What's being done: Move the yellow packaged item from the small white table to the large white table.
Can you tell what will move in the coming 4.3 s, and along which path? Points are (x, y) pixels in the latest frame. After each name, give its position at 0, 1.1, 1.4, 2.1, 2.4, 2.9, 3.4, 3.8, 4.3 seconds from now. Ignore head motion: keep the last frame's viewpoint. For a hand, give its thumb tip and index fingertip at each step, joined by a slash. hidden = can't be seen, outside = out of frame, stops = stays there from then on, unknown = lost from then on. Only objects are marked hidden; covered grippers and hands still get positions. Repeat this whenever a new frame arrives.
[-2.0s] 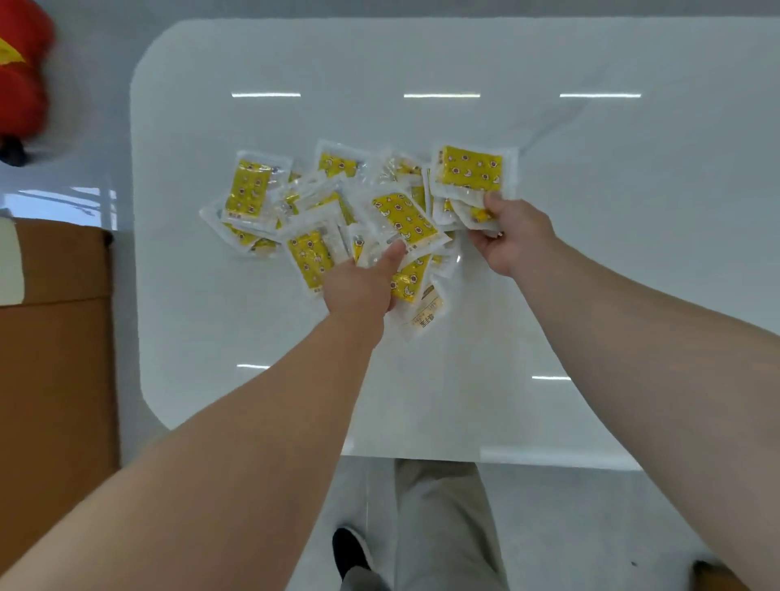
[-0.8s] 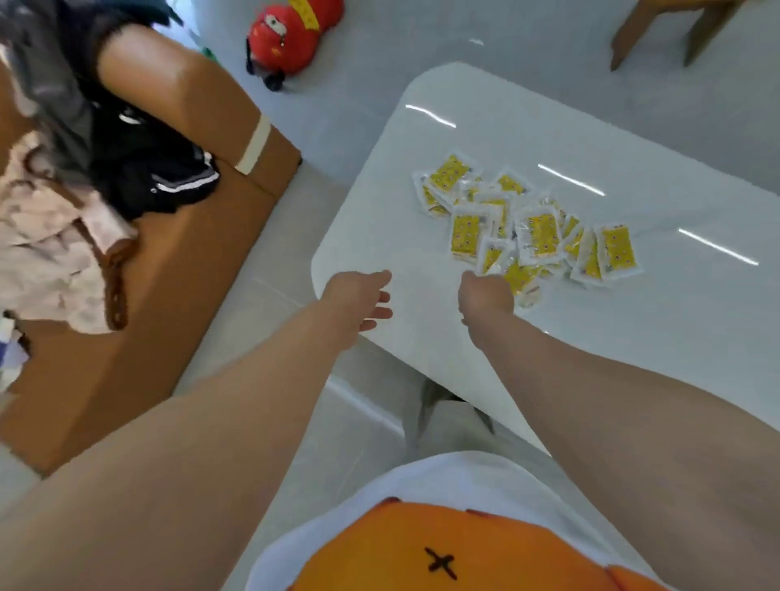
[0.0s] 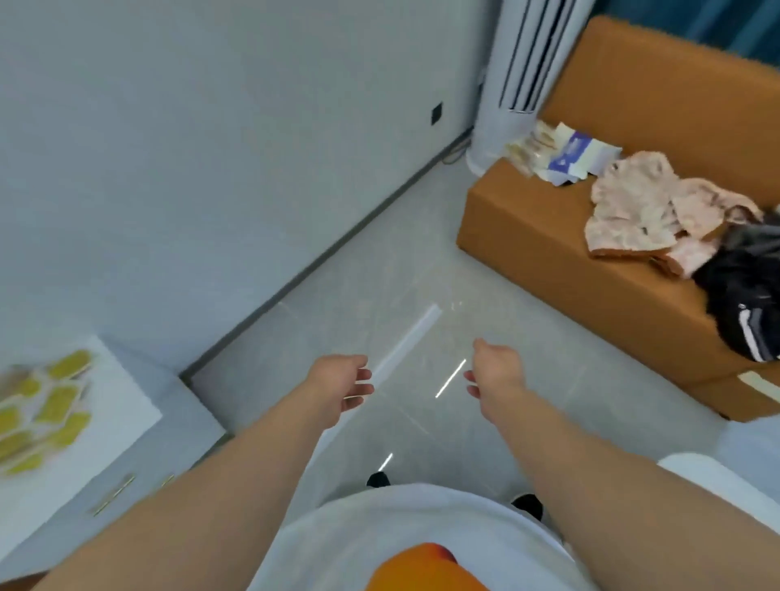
bunch of yellow packets: (27, 388) (27, 388) (27, 388) (27, 388) (27, 388) (27, 388) outside outside outside
bunch of yellow packets: hidden (18, 400) (18, 400) (18, 400) (18, 400) (24, 399) (54, 414) (51, 426) (60, 426)
left hand: (364, 362)/(365, 366) outside/(10, 397) outside outside outside outside outside outside outside
right hand: (477, 346)/(471, 356) (128, 310)/(137, 317) (70, 336)/(72, 340) outside outside (27, 396)/(22, 401) (27, 409)/(67, 399) (10, 420)/(65, 408) (32, 419)/(53, 410)

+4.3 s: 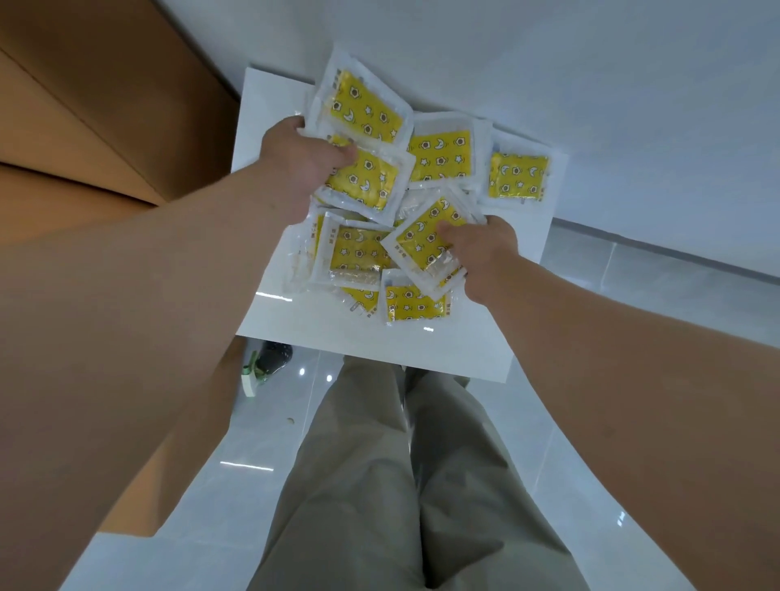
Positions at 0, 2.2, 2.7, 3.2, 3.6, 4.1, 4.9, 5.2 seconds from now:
bunch of yellow packets: (360, 144) hidden (296, 177) outside outside outside outside outside
bunch of yellow packets: (429, 238) hidden (553, 276) outside outside outside outside outside

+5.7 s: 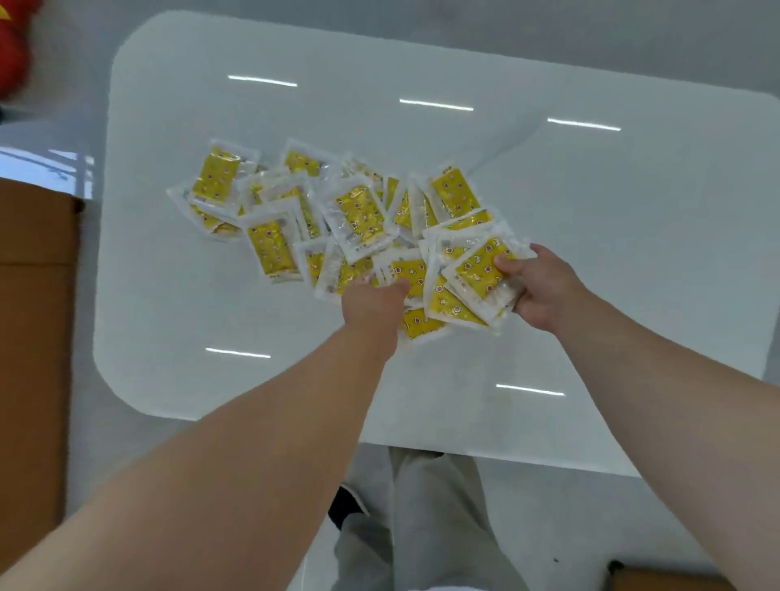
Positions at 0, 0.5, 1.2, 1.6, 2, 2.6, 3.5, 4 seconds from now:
bunch of yellow packets: (408, 290) (438, 269) (438, 277) (438, 277) (438, 277) hidden hidden hidden
bunch of yellow packets: (474, 271) (484, 239) (486, 243) (486, 243) (486, 243) hidden hidden hidden
left hand: (410, 272)/(373, 271) (438, 250)/(412, 270) (354, 338)/(355, 347) outside outside outside outside outside
right hand: (490, 267)/(518, 247) (490, 228)/(516, 208) (438, 282)/(466, 259) (255, 458)/(274, 401) outside outside outside outside

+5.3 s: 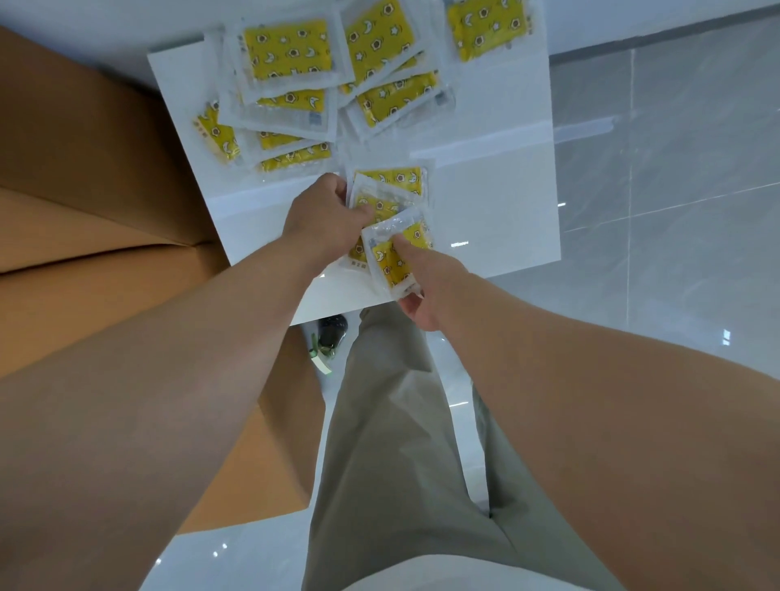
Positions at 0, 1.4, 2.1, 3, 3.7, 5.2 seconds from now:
bunch of yellow packets: (280, 85) (282, 73) (262, 97) outside outside outside
bunch of yellow packets: (396, 241) (408, 188) (428, 217) outside outside outside
left hand: (375, 203)/(354, 198) (279, 56)/(269, 90) (241, 117)/(255, 113) unknown
right hand: (386, 233)/(407, 262) (399, 176)/(405, 180) (424, 206)/(428, 205) unknown

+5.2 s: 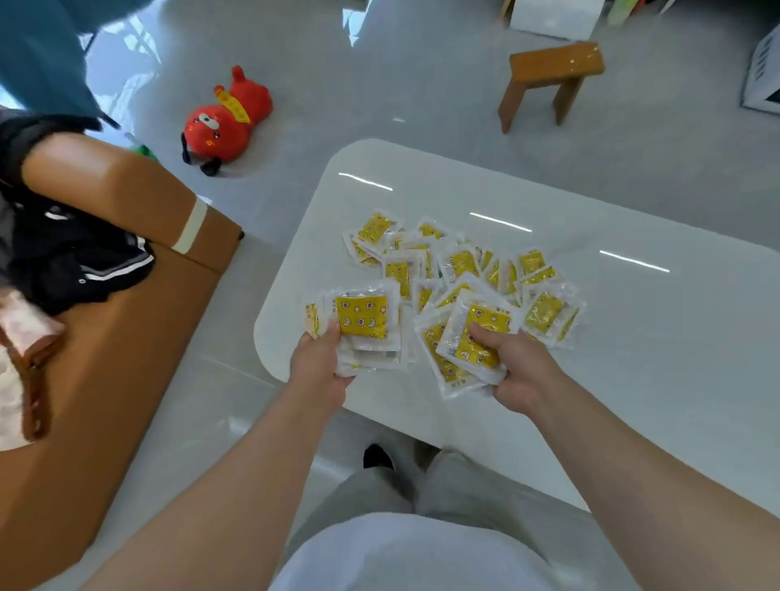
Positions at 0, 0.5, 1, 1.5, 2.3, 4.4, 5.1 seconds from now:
bunch of yellow packets: (362, 324) (364, 254) (374, 262) stops
bunch of yellow packets: (469, 338) (422, 251) (411, 251) (415, 257) stops
left hand: (337, 320)/(337, 316) (354, 257)/(353, 259) (359, 250)/(338, 282) (355, 270)/(349, 287) outside outside outside
right hand: (464, 327)/(473, 322) (406, 242)/(425, 244) (402, 249)/(432, 240) (415, 260)/(434, 266) (28, 534)/(72, 550) outside outside

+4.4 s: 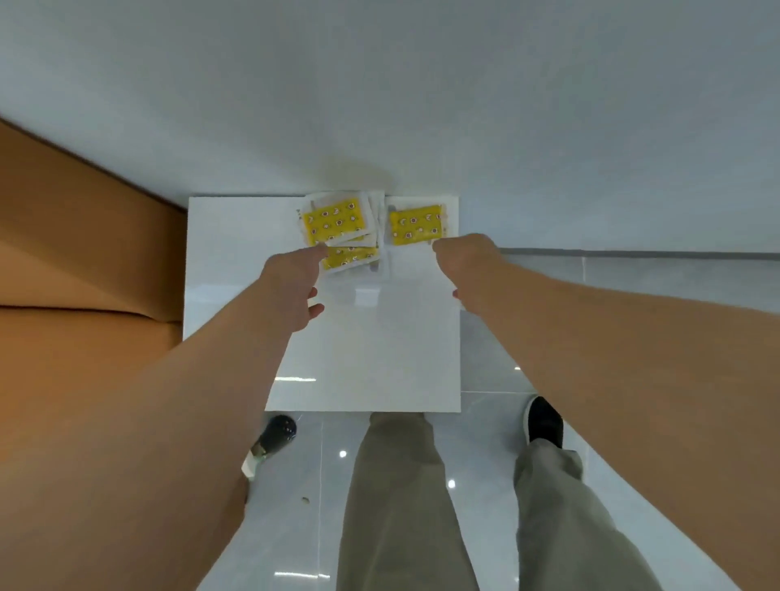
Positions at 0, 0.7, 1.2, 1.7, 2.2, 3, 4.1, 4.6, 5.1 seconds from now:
stack of yellow packets: (341, 229) (348, 230) (356, 236) (367, 246) (390, 291) hidden hidden hidden hidden
left hand: (331, 245)/(318, 261) (331, 221)/(307, 214) (345, 238)/(342, 226) (346, 249)/(350, 244) (360, 296)/(366, 263) unknown
right hand: (446, 248)/(449, 252) (393, 216)/(404, 233) (367, 228)/(378, 235) (375, 246)/(390, 247) (403, 301)/(426, 286) unknown

